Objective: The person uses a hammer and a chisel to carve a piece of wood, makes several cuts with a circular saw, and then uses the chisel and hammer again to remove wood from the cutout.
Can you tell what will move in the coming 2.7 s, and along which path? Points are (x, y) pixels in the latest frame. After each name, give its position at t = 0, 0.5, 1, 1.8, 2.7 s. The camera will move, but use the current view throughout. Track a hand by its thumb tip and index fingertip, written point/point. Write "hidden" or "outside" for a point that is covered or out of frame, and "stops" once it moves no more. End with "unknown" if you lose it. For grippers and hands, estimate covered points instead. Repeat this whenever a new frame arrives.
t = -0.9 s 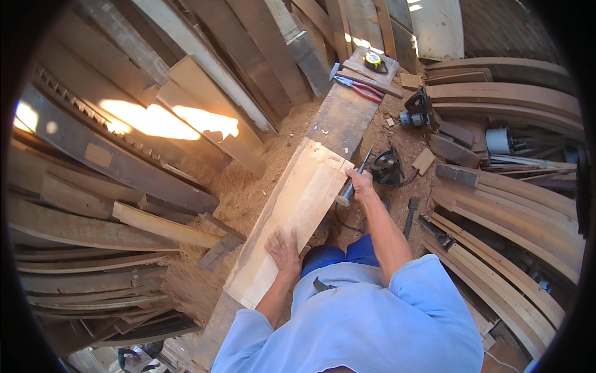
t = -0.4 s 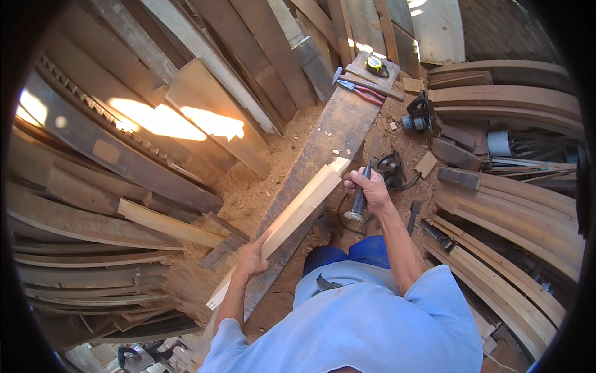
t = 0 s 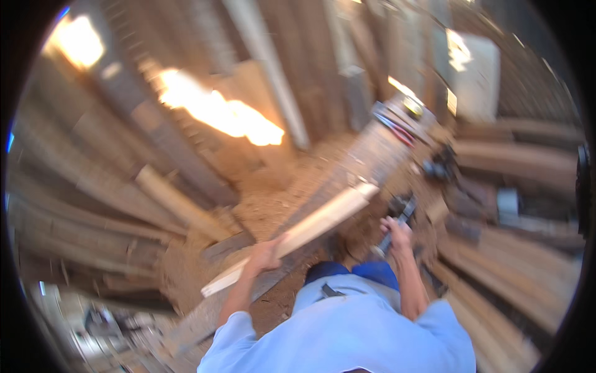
chisel with dark handle: (392, 232) hidden hidden (399, 205) (407, 193)
left hand: (278, 260)/(288, 234) (302, 244)/(304, 218) (302, 243)/(303, 218) (289, 263)/(294, 238) (283, 265)/(289, 240)
right hand: (388, 219)/(388, 221) (381, 196)/(383, 180) (378, 190)/(376, 192) (394, 191)/(392, 196) (398, 186)/(398, 185)

